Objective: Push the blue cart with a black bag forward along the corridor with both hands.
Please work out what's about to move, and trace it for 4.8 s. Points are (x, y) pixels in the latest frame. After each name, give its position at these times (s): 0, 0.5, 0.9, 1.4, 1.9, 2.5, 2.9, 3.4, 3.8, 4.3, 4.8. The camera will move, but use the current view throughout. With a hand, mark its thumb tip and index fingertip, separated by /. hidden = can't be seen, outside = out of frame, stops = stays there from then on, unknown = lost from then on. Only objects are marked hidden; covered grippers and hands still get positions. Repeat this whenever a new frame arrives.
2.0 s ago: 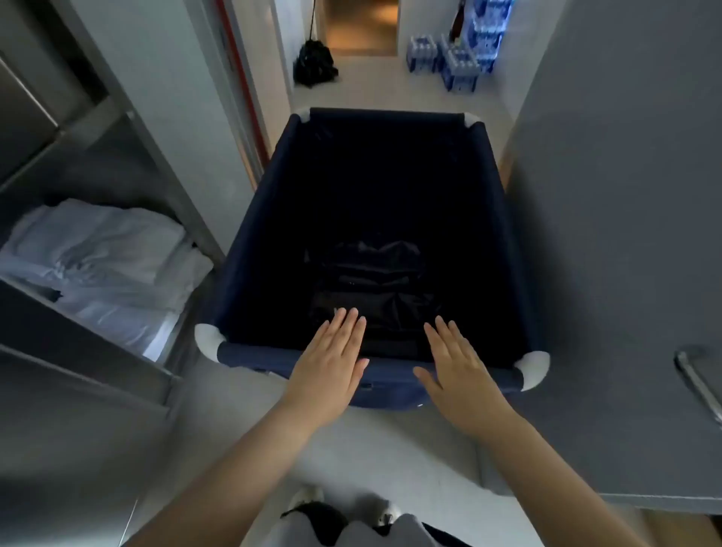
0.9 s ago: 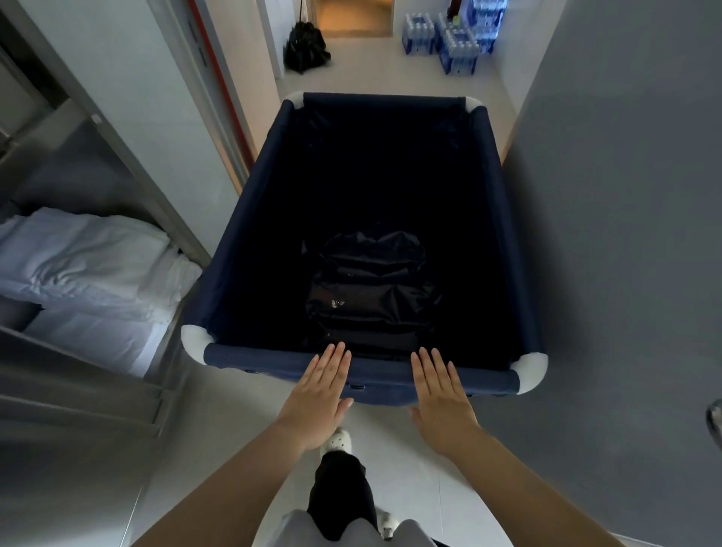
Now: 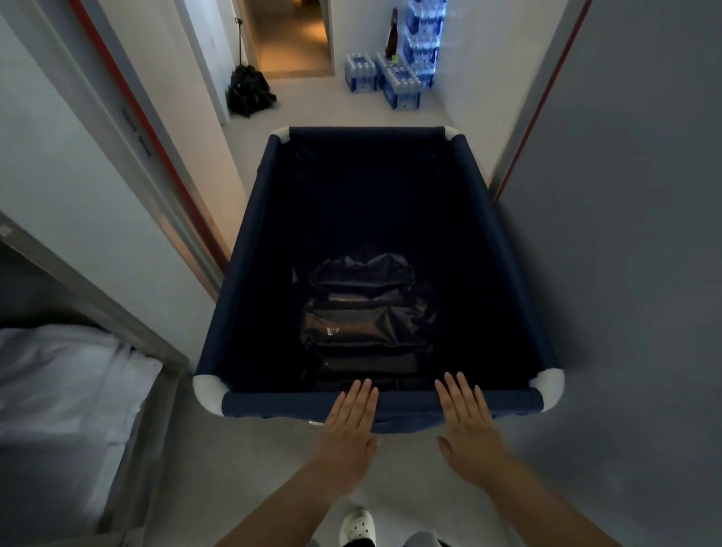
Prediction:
navy blue fabric laundry cart: (372, 257) (374, 215) (378, 185) (373, 155) (359, 129) (356, 110) (360, 94) (365, 74) (361, 62) (356, 50) (355, 43)
left hand: (376, 457)/(370, 400) (375, 362)/(369, 324) (375, 309)/(368, 278) (373, 266)/(368, 238) (351, 233)/(355, 208) (348, 197)/(349, 176) (348, 178)/(350, 157) (350, 150)/(352, 131) (355, 130)/(354, 113) (358, 113)/(355, 97) (364, 104)/(359, 88)
right hand: (441, 453)/(442, 387) (430, 386)/(432, 331) (427, 340)/(424, 292) (419, 290)/(416, 246) (409, 240)/(413, 203) (397, 205)/(410, 181) (394, 183)/(405, 156) (390, 149)/(400, 134) (390, 132)/(399, 118) (390, 113)/(396, 101) (392, 102)/(394, 92)

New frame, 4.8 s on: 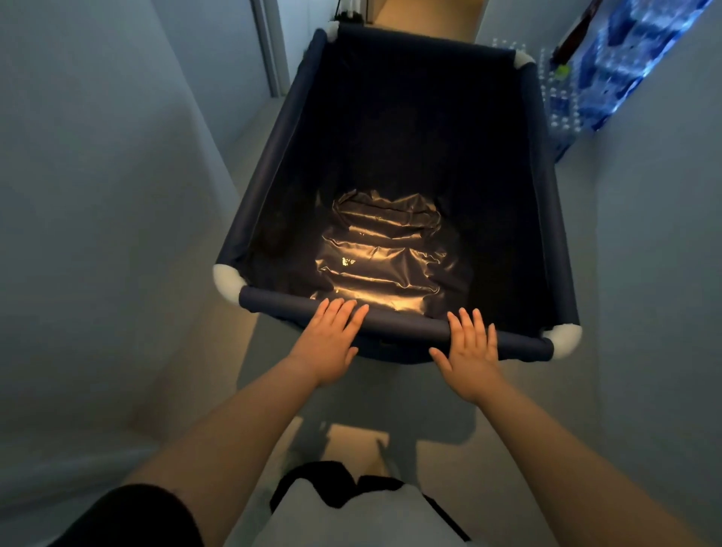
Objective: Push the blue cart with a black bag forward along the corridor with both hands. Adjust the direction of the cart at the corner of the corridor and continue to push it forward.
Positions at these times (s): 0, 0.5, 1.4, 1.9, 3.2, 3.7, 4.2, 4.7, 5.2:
navy blue fabric laundry cart: (412, 178) (384, 167) (376, 211) (372, 221) (294, 229) (266, 218) (284, 199) (303, 210) (334, 257)
left hand: (358, 342)/(364, 299) (387, 347)/(387, 303) (412, 379)/(457, 355) (429, 385)/(469, 360) (246, 374)/(266, 335) (222, 349)/(245, 314) (234, 319)/(258, 298) (240, 347)/(270, 331) (273, 419)/(305, 403)
right hand: (432, 346)/(452, 311) (456, 321)/(469, 301) (512, 333)/(506, 313) (514, 332)/(511, 316) (266, 430)/(282, 392) (247, 442)/(275, 407) (260, 403)/(282, 371) (275, 431)/(298, 399) (315, 517)/(349, 486)

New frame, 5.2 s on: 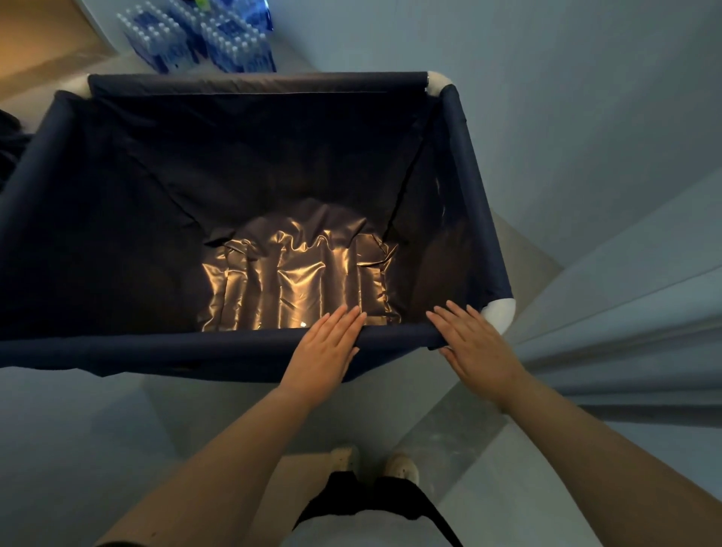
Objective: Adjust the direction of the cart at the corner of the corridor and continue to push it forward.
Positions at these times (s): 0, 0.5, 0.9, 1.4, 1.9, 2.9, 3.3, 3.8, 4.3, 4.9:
navy blue fabric laundry cart: (257, 212) (337, 198) (397, 181) (424, 153) (414, 123) (409, 87) (416, 81) (422, 79) (397, 89) (357, 79)
left hand: (355, 348)/(358, 314) (419, 337)/(428, 304) (443, 325)/(457, 295) (417, 289)/(436, 266) (362, 226)/(383, 206) (337, 170)/(356, 147) (335, 163)/(349, 135) (336, 168)/(346, 140) (341, 184)/(348, 155) (343, 207)/(367, 183)
right hand: (441, 344)/(433, 313) (504, 347)/(499, 313) (523, 356)/(525, 320) (483, 345)/(494, 311) (400, 285)/(419, 255) (368, 226)/(358, 185) (360, 213)/(353, 171) (368, 203)/(355, 170) (386, 248)/(367, 195) (422, 274)/(420, 219)

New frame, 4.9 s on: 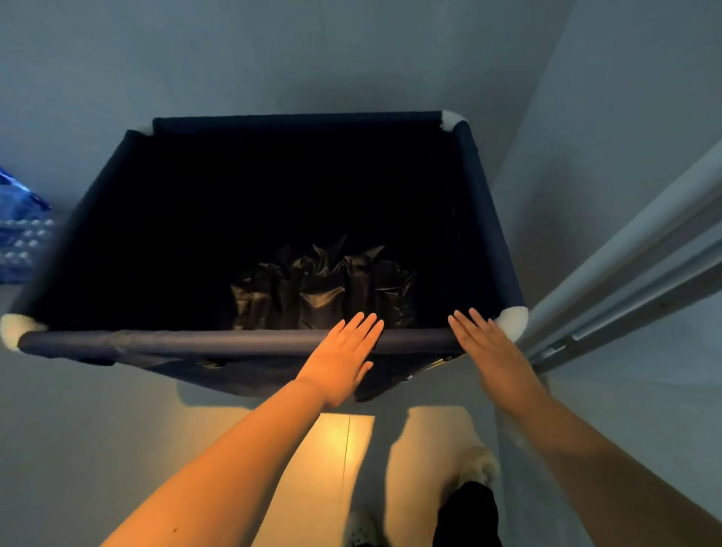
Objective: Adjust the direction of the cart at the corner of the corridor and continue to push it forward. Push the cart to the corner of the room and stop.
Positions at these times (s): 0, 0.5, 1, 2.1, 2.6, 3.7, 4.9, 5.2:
navy blue fabric laundry cart: (288, 231) (309, 243) (361, 234) (386, 181) (362, 158) (316, 153) (386, 182) (373, 171)
left hand: (371, 357)/(378, 318) (407, 356)/(430, 327) (479, 344)/(507, 310) (418, 291)/(442, 268) (356, 269)/(375, 248) (349, 266)/(372, 244) (459, 302)/(484, 275) (431, 295)/(453, 270)
right hand: (491, 356)/(453, 313) (548, 344)/(503, 304) (619, 324)/(577, 285) (530, 321)/(519, 285) (440, 301)/(435, 271) (413, 268)/(427, 274) (546, 288)/(548, 293) (516, 282)/(521, 292)

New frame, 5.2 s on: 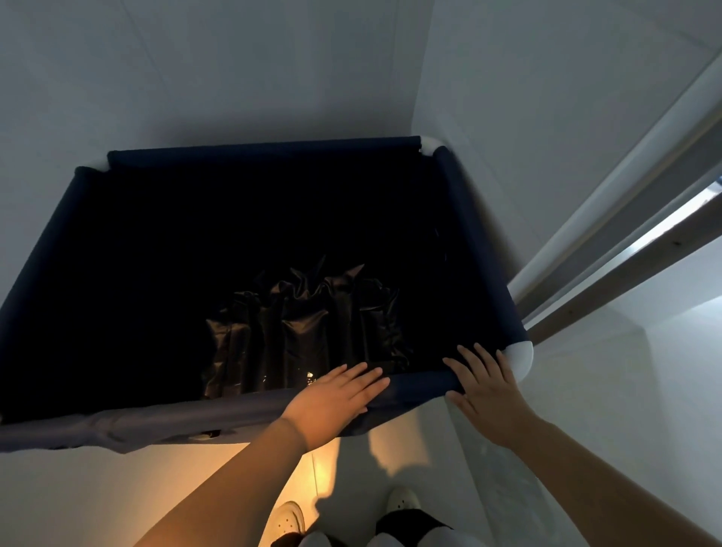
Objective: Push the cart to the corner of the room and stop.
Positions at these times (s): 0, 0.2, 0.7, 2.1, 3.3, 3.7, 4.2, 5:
navy blue fabric laundry cart: (262, 276) (240, 268) (173, 257) (206, 277) (232, 227) (202, 230) (218, 228) (273, 209)
left hand: (364, 404)/(381, 373) (324, 412)/(344, 376) (231, 394)/(252, 369) (333, 392)/(342, 356) (317, 354)/(330, 323) (292, 351)/(305, 321) (308, 354)/(318, 321) (367, 317)/(376, 289)
right hand: (448, 376)/(455, 369) (411, 382)/(421, 375) (322, 395)/(331, 372) (411, 345)/(403, 325) (390, 334)/(392, 314) (359, 330)/(371, 317) (376, 327)/(383, 315) (438, 295)/(433, 271)

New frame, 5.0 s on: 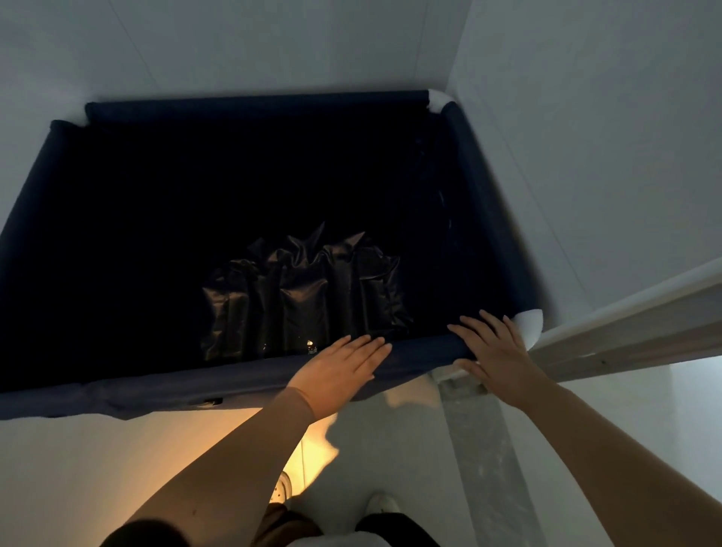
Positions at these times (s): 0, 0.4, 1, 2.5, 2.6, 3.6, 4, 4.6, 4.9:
navy blue fabric laundry cart: (262, 237) (266, 221) (254, 225) (98, 207) (103, 215) (63, 180) (93, 174) (126, 165) (123, 163)
left hand: (368, 377)/(381, 343) (375, 352)/(387, 318) (360, 353)/(371, 318) outside outside outside/(5, 210) (2, 223)/(41, 224) (23, 209)/(45, 222) (19, 206)/(41, 219)
right hand: (455, 357)/(451, 324) (459, 329)/(456, 304) (433, 337)/(445, 303) outside outside outside outside outside/(10, 292) outside/(9, 291)

